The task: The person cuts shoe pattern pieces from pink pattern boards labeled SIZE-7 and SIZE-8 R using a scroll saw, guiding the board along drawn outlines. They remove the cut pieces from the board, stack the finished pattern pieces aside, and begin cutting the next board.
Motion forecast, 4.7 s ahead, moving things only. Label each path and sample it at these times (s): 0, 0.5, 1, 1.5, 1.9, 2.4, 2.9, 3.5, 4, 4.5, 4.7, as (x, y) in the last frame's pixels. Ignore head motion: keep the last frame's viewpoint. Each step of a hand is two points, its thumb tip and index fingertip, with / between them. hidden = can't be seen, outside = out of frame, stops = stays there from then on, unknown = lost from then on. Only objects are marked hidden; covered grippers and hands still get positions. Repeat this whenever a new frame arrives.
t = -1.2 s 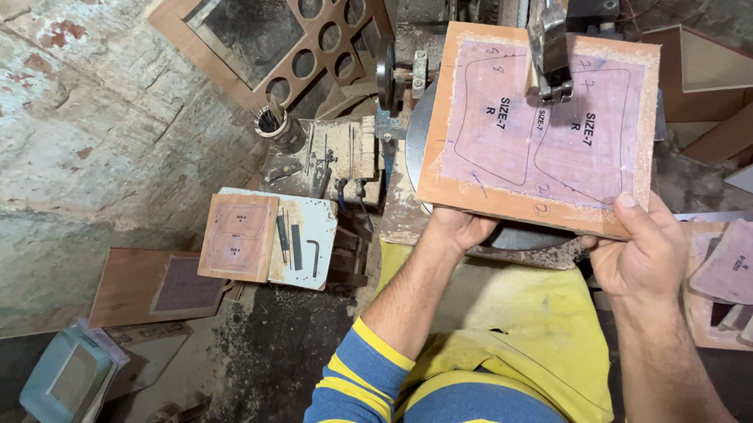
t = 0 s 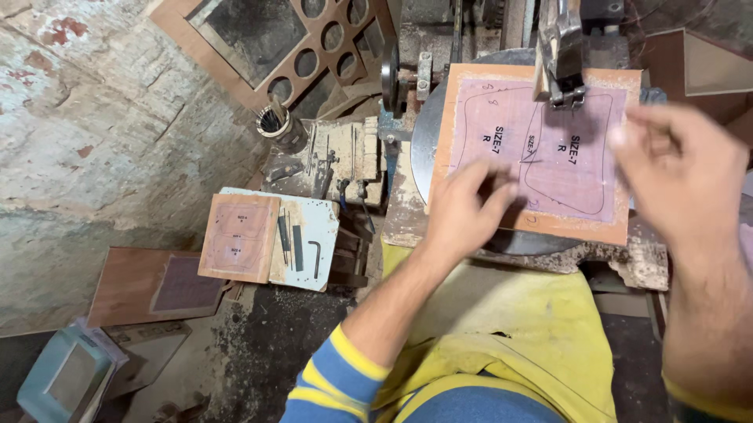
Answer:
pink SIZE-7 pattern board with orange border: (537, 153) (539, 154) (537, 149) (531, 148) (536, 147) (538, 147) (539, 143) (543, 138) stops
scroll saw upper arm with metal blade clamp: (562, 53) (563, 63) (564, 61) (566, 59) (563, 66) (552, 49) (551, 77) stops
left hand: (511, 190)/(504, 173) (535, 165)/(531, 121) (541, 163)/(537, 123) (544, 158)/(528, 137) (532, 154)/(539, 138) (513, 180)/(508, 139) (502, 177)/(491, 138) (500, 175)/(491, 135) (500, 173)/(491, 133) stops
right hand: (616, 141)/(635, 121) (571, 109)/(582, 98) (579, 105)/(604, 72) (541, 82)/(575, 45) (530, 112)/(599, 79) (573, 71)/(584, 46) outside (602, 196)/(625, 168) (619, 191)/(660, 142) (549, 230)/(603, 149) (545, 226)/(601, 149)

